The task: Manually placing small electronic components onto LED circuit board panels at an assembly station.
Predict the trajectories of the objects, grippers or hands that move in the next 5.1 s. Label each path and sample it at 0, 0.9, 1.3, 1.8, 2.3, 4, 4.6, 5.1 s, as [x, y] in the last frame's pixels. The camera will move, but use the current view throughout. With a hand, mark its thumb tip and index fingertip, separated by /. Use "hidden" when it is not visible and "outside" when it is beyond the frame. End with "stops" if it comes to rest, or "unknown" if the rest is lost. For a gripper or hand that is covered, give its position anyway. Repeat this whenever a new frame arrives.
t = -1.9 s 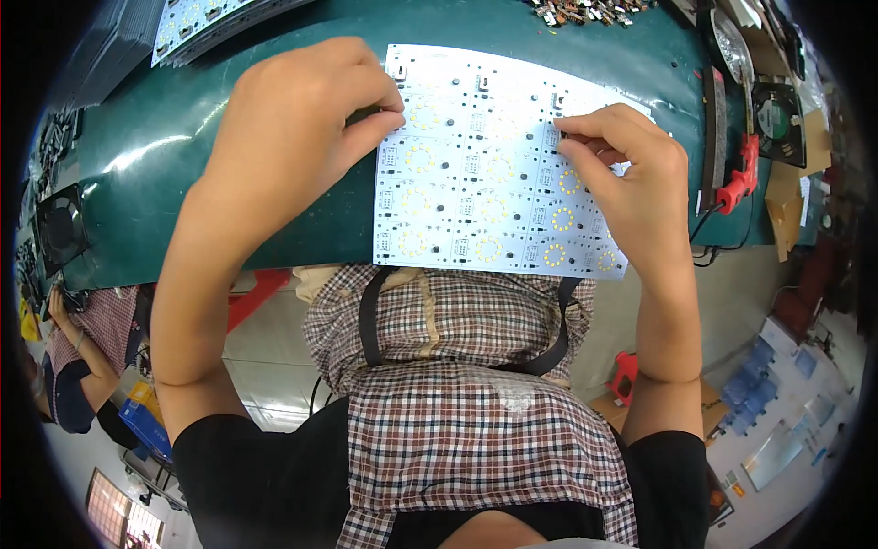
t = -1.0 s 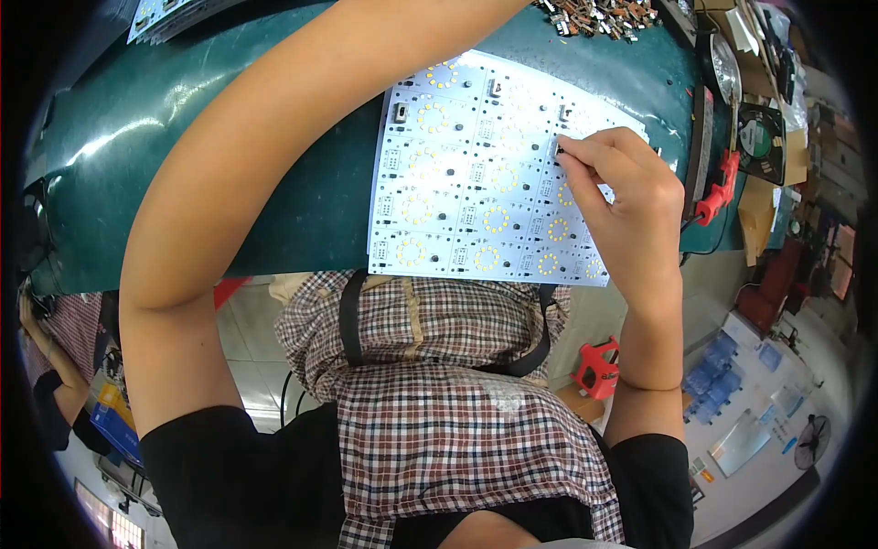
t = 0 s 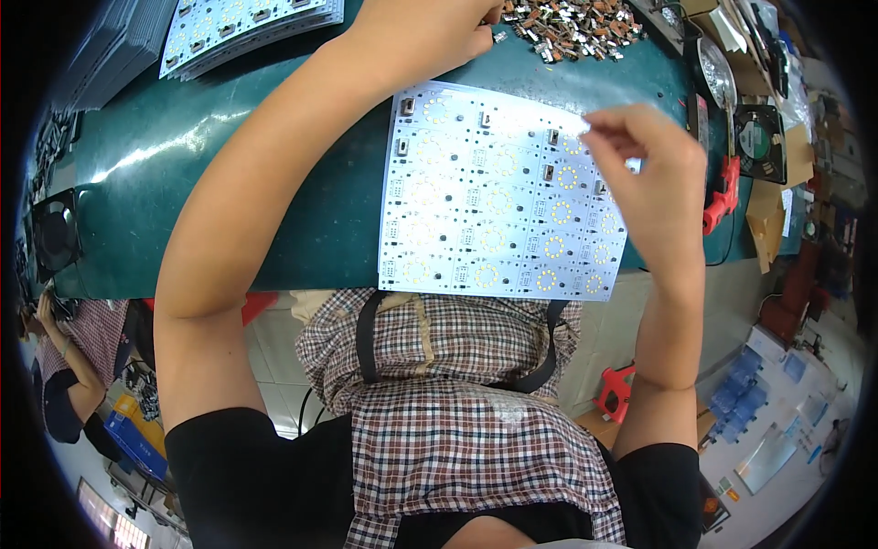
left hand: [476, 29]/[474, 23] [449, 50]/[455, 45] [412, 105]/[415, 87] [354, 164]/[365, 149] [355, 168]/[366, 157] [389, 186]/[407, 173] [383, 189]/[398, 183] [376, 191]/[392, 180]
right hand: [584, 139]/[586, 125] [548, 110]/[540, 90] [522, 154]/[511, 133] [518, 162]/[512, 145] [520, 161]/[512, 142] [589, 47]/[591, 43] [592, 35]/[590, 32] [614, 85]/[617, 77]

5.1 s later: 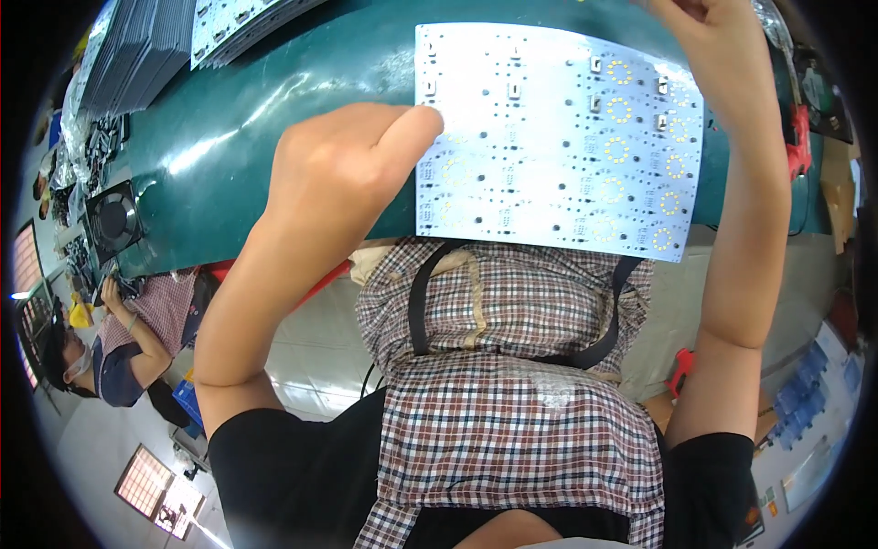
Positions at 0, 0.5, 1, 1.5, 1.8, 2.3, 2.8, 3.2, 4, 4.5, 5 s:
small metal slide switch: hidden [655, 39] [674, 111] [684, 169] [664, 167] [654, 161] stops
small metal slide switch: hidden hidden hidden hidden hidden hidden [476, 104] [486, 139] [502, 128] hidden hidden
left hand: [405, 148]/[415, 134] [405, 145]/[408, 133] [459, 39]/[464, 17] outside outside [457, 32]/[454, 28] [460, 117]/[475, 86] [475, 154]/[484, 128] [482, 136]/[493, 119] [489, 142]/[489, 134] [474, 147]/[477, 136]
right hand: [651, 15]/[654, 8] [671, 43]/[643, 17] [681, 120]/[667, 96] [681, 183]/[677, 155] [665, 181]/[663, 161] [662, 175]/[661, 157] [668, 175]/[664, 159] [664, 170]/[662, 159] outside outside outside

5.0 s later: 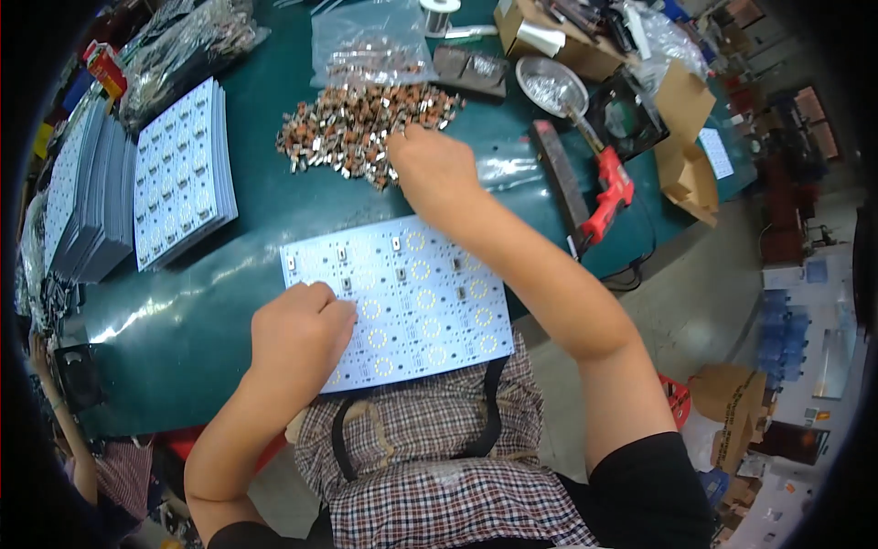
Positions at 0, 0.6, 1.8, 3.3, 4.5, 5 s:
small metal slide switch: hidden hidden [436, 237] [406, 301] stops
small metal slide switch: hidden hidden hidden [263, 322] [275, 326] [319, 348]
left hand: [346, 321]/[345, 314] [347, 313]/[341, 309] [334, 170]/[321, 168] [274, 323]/[271, 301] [274, 333]/[269, 323] [317, 353]/[313, 342]
right hand: [407, 162]/[403, 158] [427, 162]/[424, 159] [463, 230]/[451, 208] [446, 292]/[436, 283] [441, 223]/[444, 211] [419, 165]/[428, 162]

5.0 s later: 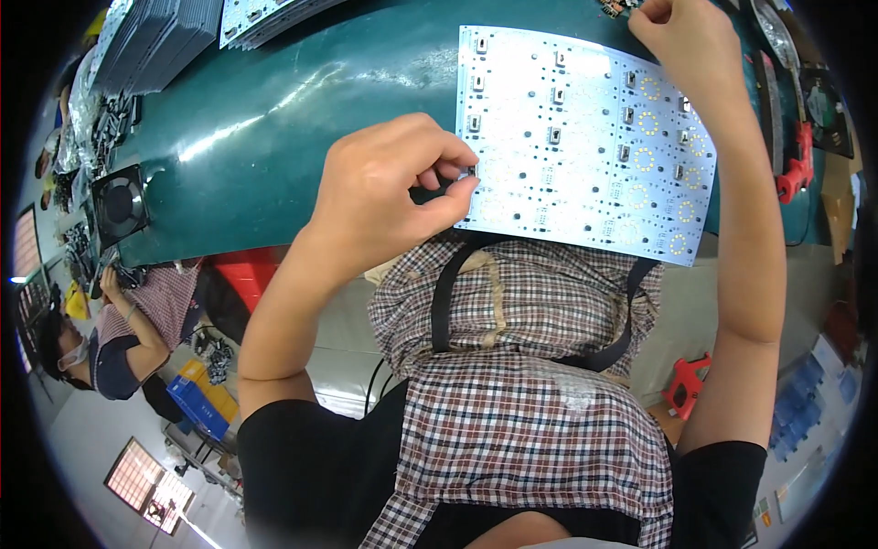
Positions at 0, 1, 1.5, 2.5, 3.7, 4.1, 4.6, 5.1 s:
small metal slide switch: hidden [677, 131] [648, 197] [678, 201] [670, 199] stops
small metal slide switch: hidden hidden hidden hidden hidden [393, 74] [389, 86] [385, 100]
left hand: [460, 177]/[462, 161] [448, 169]/[452, 156] [447, 166]/[452, 155] [496, 58]/[497, 39] [448, 17]/[435, 14] [392, 90]/[389, 68] [373, 98]/[378, 75] [376, 106]/[376, 91]
right hand: [644, 16]/[653, 19] [678, 150]/[678, 125] [650, 206]/[649, 184] [674, 213]/[678, 188] [675, 212]/[674, 189] [675, 211]/[676, 198] [675, 207]/[679, 202] [698, 159]/[700, 148]

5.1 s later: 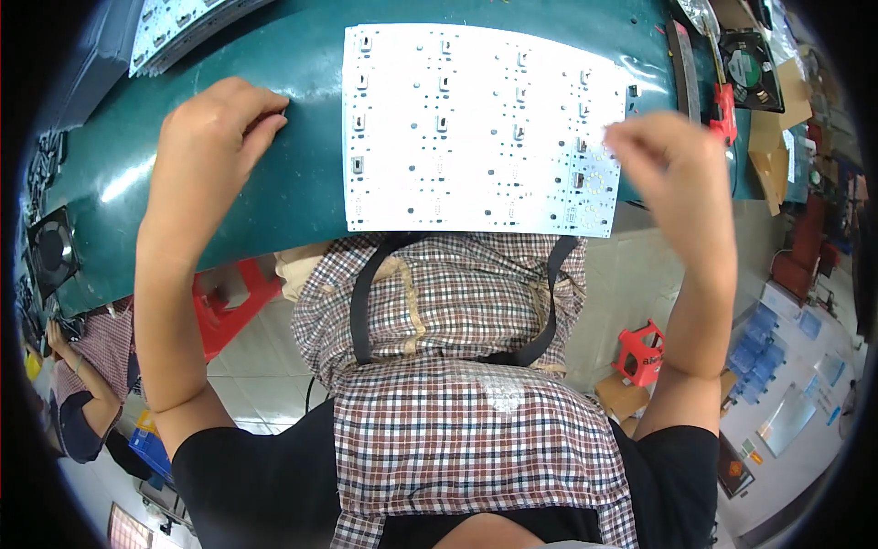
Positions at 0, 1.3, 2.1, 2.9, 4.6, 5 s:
small metal slide switch: [284, 111] [438, 163] [431, 159] [446, 159] stops
small metal slide switch: hidden [623, 84] [532, 165] [529, 170] [517, 167] [514, 165]
left hand: [274, 118]/[273, 102] [409, 176]/[415, 163] [410, 162]/[413, 152] outside [312, 99]/[308, 92] [298, 118]/[300, 108]
right hand: [612, 136]/[613, 124] [609, 85]/[608, 69] [541, 175]/[531, 147] [543, 187]/[535, 161] [553, 176]/[542, 153] [554, 174]/[542, 155]

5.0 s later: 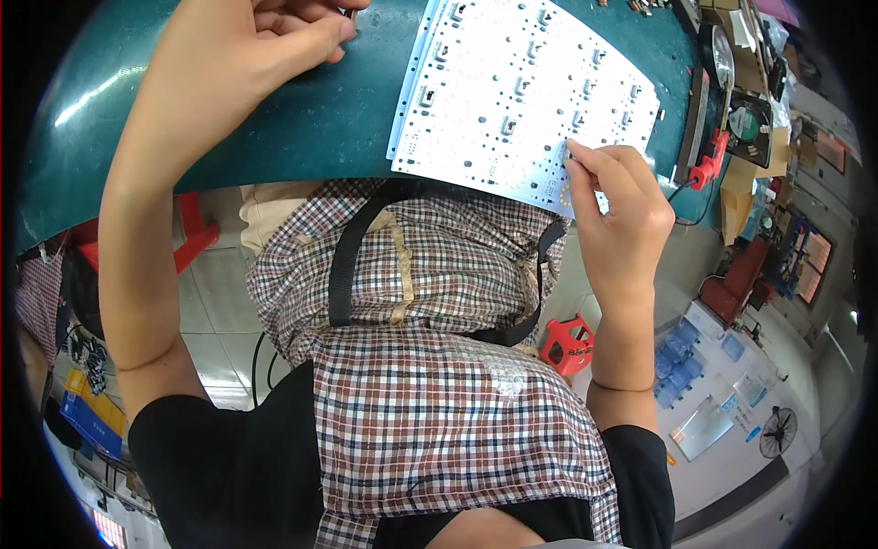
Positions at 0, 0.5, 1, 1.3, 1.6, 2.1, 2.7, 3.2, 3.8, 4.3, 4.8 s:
small metal slide switch: [350, 15] [346, 48] [378, 82] [391, 148] [375, 142] [369, 140] [361, 138] [361, 133] [363, 132] [365, 140] [365, 139]
small metal slide switch: hidden hidden hidden hidden hidden hidden hidden [681, 113] [589, 183] [577, 182] [605, 186]
left hand: [338, 27]/[339, 18] [328, 57]/[344, 32] [353, 97]/[365, 71] [384, 163]/[397, 138] [365, 155]/[382, 129] [361, 149]/[377, 125] [352, 150]/[366, 129] [347, 145]/[365, 129] [339, 142]/[370, 125] [351, 140]/[365, 127] outside
right hand: [575, 166]/[573, 146] [578, 160]/[582, 149] [624, 27]/[631, 24] [613, 5]/[622, 9] [643, 14]/[650, 20] [673, 68]/[689, 63] [679, 109]/[691, 102] [674, 129]/[684, 113] [589, 188]/[600, 169] [574, 193]/[584, 174] [604, 196]/[605, 171]

